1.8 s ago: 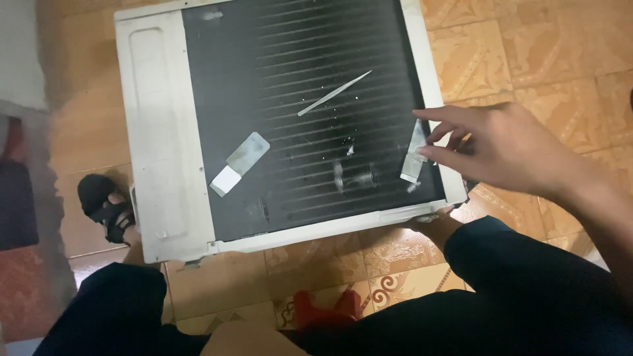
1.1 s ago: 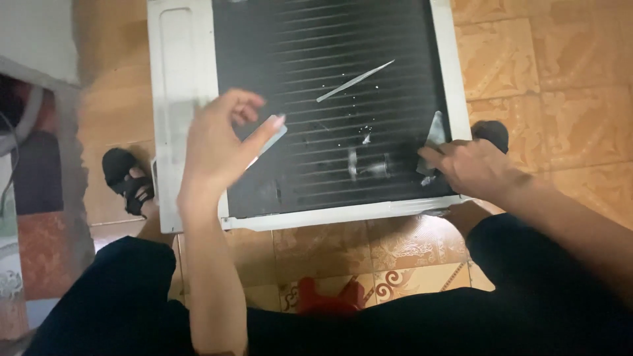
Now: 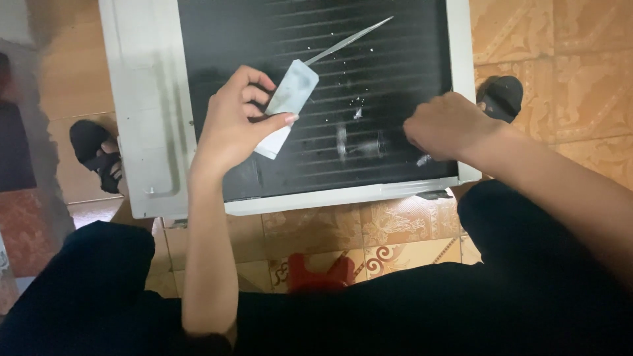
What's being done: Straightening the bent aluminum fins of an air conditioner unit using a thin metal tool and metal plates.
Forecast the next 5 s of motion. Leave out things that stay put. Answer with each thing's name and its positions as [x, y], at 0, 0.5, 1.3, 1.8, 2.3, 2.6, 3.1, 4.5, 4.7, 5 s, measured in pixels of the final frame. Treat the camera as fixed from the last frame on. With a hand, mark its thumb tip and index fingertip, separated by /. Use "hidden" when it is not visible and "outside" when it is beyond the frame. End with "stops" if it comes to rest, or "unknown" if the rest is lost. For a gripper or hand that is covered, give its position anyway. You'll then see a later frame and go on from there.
metal plate with white tape: [287, 108] [307, 103] [256, 81] stops
plain gray metal plate: hidden [409, 131] [424, 102] stops
thin metal tweezers: [348, 41] [348, 41] [349, 52] [343, 63] [362, 56] [404, 186] [355, 177] [354, 190] stops
left hand: [290, 120]/[268, 90] [303, 107]/[294, 88] [331, 67]/[315, 61] [345, 60]/[330, 58] [364, 71]/[354, 63] [402, 189]/[391, 193] [290, 214]/[298, 167] stops
right hand: [428, 136]/[433, 145] [418, 142]/[404, 140] [443, 74]/[447, 50] [418, 101]/[408, 59] [421, 110]/[410, 67] [416, 169]/[405, 146] [361, 193]/[368, 177] [359, 191]/[361, 181] stops

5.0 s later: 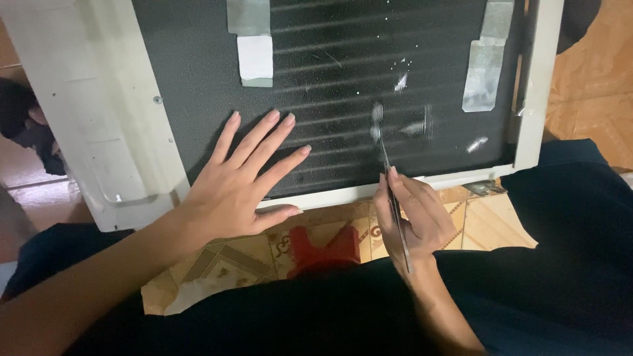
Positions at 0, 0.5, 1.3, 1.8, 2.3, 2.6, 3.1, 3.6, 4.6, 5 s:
thin metal tweezers: [394, 204] [394, 204] [392, 205] [401, 203] [395, 201] [399, 202] [398, 200] [398, 201] [399, 202] [408, 199]
right hand: [385, 180]/[392, 172] [385, 182]/[391, 174] [381, 181]/[386, 172] [390, 173]/[396, 167] [384, 176]/[390, 168] [387, 173]/[391, 167] [390, 169]/[394, 162] [388, 171]/[393, 165] [389, 173]/[392, 166] [396, 168]/[400, 161]

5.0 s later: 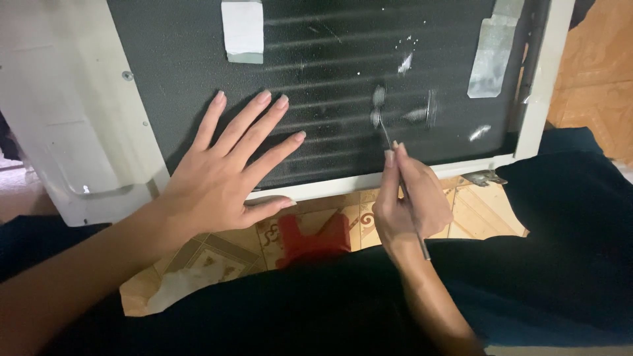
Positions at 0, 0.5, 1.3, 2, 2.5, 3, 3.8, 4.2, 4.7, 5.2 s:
thin metal tweezers: [405, 190] [421, 185] [409, 188] [411, 191] [411, 192] [413, 191] [410, 187] [414, 183] stops
right hand: [393, 157]/[398, 150] [408, 153]/[420, 138] [394, 154]/[404, 149] [395, 157]/[404, 151] [395, 157]/[404, 151] [397, 156]/[406, 149] [396, 152]/[408, 143] [398, 152]/[410, 140] [395, 148]/[405, 139] [394, 148]/[404, 137]

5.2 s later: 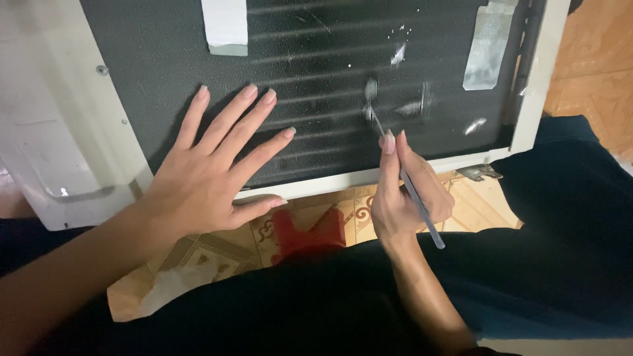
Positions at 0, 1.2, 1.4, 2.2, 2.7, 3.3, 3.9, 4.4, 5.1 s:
right hand: [389, 143]/[399, 132] [388, 145]/[398, 138] [390, 145]/[399, 138] [390, 148]/[397, 143] [390, 153]/[397, 148] [391, 151]/[398, 146] [390, 149]/[398, 145] [394, 146]/[403, 137] [389, 146]/[397, 139]

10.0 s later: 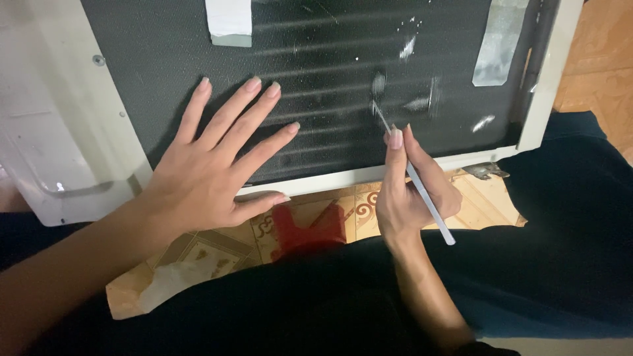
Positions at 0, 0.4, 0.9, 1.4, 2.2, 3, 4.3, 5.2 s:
thin metal tweezers: [413, 174] [412, 174] [407, 178] [402, 184] [409, 189] [408, 190] [401, 184] [409, 178]
right hand: [396, 141]/[407, 130] [395, 136]/[406, 130] [393, 139]/[404, 133] [389, 144]/[398, 142] [392, 152]/[401, 147] [391, 148]/[400, 143] [385, 147]/[391, 146] [390, 142]/[400, 134]

